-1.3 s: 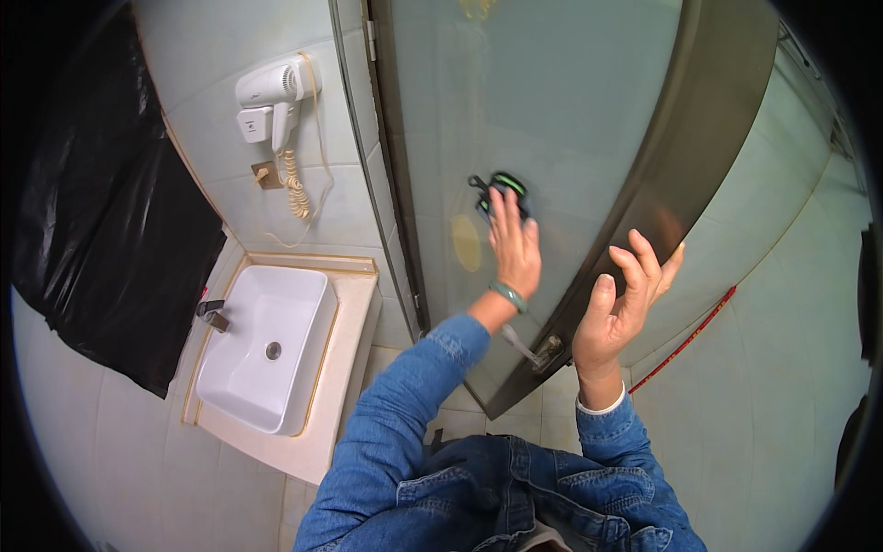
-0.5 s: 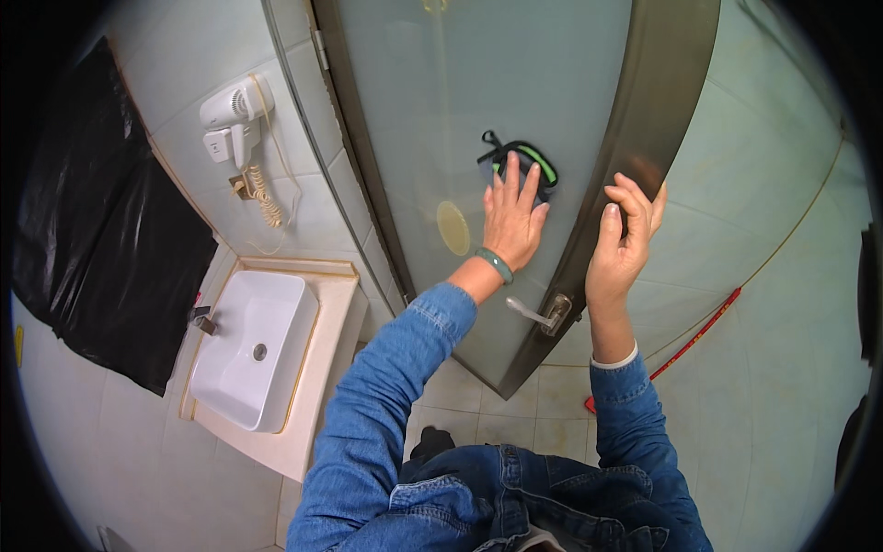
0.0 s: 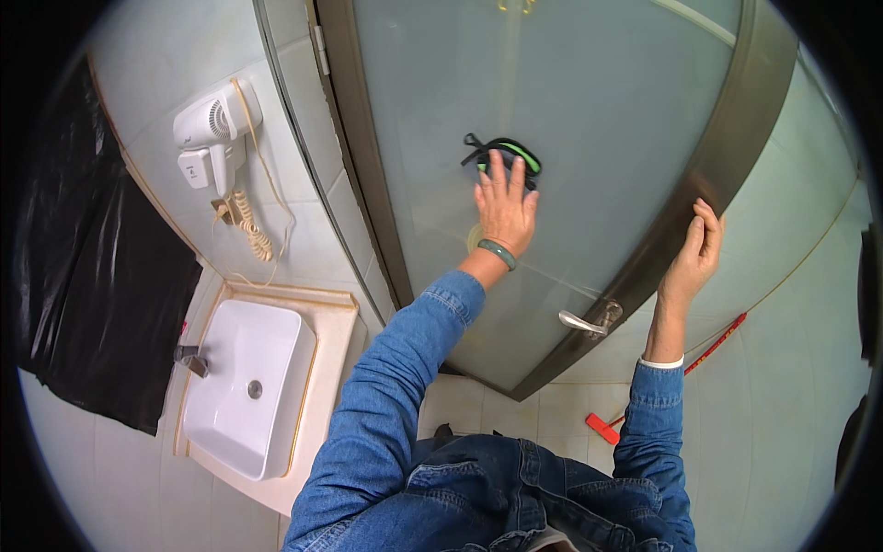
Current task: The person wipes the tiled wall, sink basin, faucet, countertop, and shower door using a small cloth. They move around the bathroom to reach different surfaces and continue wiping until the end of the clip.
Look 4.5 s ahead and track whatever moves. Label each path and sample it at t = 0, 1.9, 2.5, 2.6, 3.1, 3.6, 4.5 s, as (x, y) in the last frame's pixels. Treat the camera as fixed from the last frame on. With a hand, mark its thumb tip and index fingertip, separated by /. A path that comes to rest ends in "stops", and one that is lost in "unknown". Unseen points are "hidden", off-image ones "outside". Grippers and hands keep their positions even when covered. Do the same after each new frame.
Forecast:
green and grey cleaning cloth: (506, 161) (425, 119) (371, 186) (373, 194) (366, 165) (336, 129) (365, 237)
frosted glass door with metal frame: (535, 168) (496, 117) (488, 124) stops
left hand: (533, 196)/(515, 159) (449, 138)/(430, 112) (395, 180)/(365, 176) (395, 183)/(365, 180) (385, 170)/(361, 156) (341, 167)/(337, 143) (364, 259)/(362, 241)
right hand: (696, 218)/(692, 207) (509, 101)/(492, 81) stops

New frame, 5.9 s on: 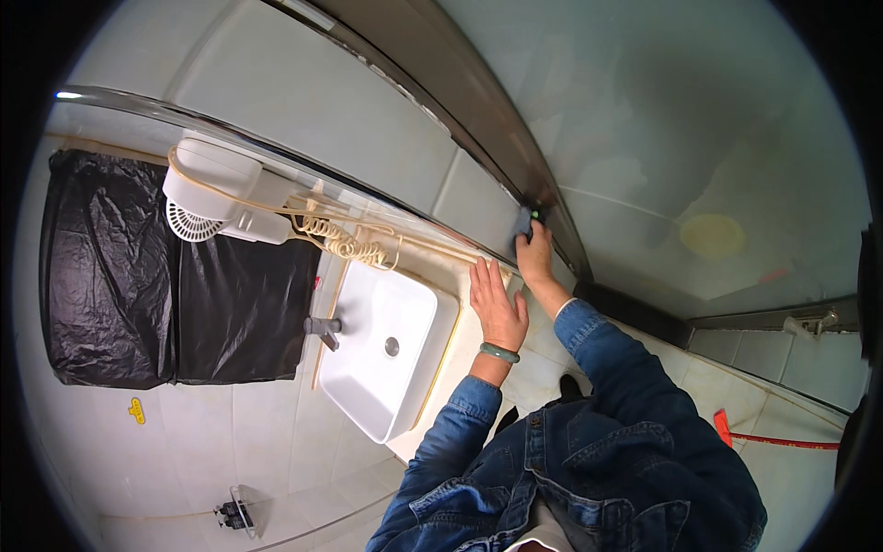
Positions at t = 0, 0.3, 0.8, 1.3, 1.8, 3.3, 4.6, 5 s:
green and grey cleaning cloth: (528, 221) (503, 203) (455, 79) (538, 194) (521, 182) (352, 120) (361, 154) (430, 185)
left hand: (514, 294)/(489, 259) (499, 287)/(469, 256) (499, 249)/(472, 222) (485, 266)/(456, 234) (500, 265)/(472, 233) (430, 241)/(403, 204) (449, 282)/(442, 254) (448, 284)/(441, 259)
right hand: (517, 232)/(528, 216) (503, 217)/(510, 195) (498, 115)/(463, 94) (549, 207)/(538, 196) (543, 186)/(527, 179) (374, 197)/(338, 176) (392, 186)/(358, 176) (448, 209)/(417, 196)

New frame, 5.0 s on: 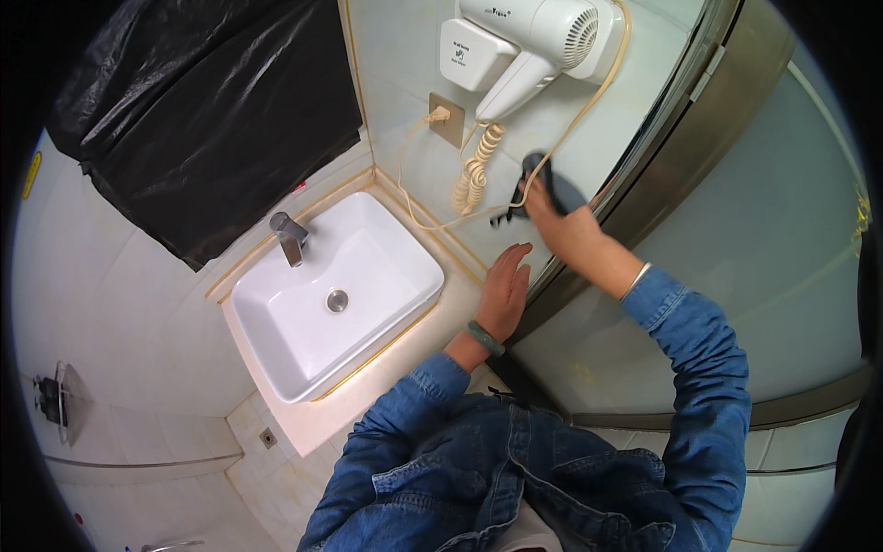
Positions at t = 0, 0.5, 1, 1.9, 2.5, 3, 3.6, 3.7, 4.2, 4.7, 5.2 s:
green and grey cleaning cloth: (546, 190) (530, 246) (527, 259) (562, 274) (546, 305) (541, 259) (536, 268) (537, 275) (484, 301) (458, 257) (462, 279)
left hand: (525, 271)/(527, 248) (510, 278)/(510, 266) (501, 284)/(502, 274) (537, 293)/(535, 282) (532, 297)/(540, 303) (502, 294)/(495, 286) (490, 315)/(486, 306) (490, 316)/(487, 307) (479, 325)/(480, 316) (449, 330)/(450, 316) (449, 349)/(452, 336)
right hand: (543, 217)/(529, 189) (529, 268)/(515, 244) (526, 277)/(518, 270) (574, 275)/(575, 266) (545, 312)/(555, 296) (537, 265)/(550, 259) (533, 273)/(542, 266) (531, 280)/(538, 275) (487, 300)/(495, 296) (456, 274)/(453, 263) (466, 292)/(459, 279)

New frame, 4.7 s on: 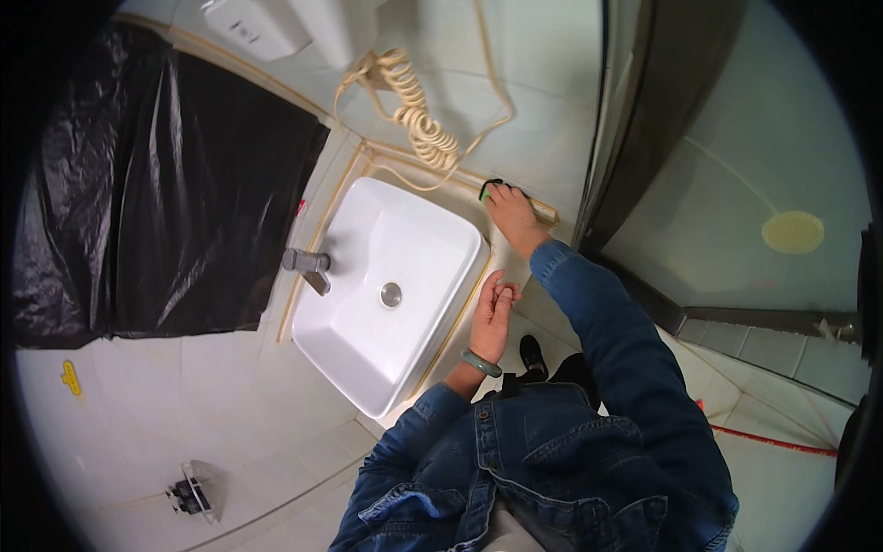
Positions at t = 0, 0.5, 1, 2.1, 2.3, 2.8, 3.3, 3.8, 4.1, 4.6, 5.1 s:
green and grey cleaning cloth: (494, 192) (508, 215) (512, 223) (505, 179) (517, 146) (513, 167) (424, 178) (457, 104) (459, 96) (359, 117) (473, 4)
left hand: (506, 292)/(504, 272) (516, 309)/(515, 291) (518, 315)/(517, 299) (513, 184)/(497, 172) (542, 148)/(507, 138) (531, 162)/(506, 158) (442, 184)/(422, 169) (468, 95)/(469, 99) (468, 91)/(479, 94) (391, 118)/(357, 100) (512, 34)/outside
right hand: (500, 211)/(492, 201) (519, 227)/(505, 217) (515, 241)/(508, 225) (558, 246)/(557, 221) (590, 247)/(590, 226) (604, 261)/(599, 238) (578, 192)/(563, 177) (569, 224)/(560, 212) (561, 230)/(552, 218) (582, 229)/(571, 218) (602, 244)/(589, 228)

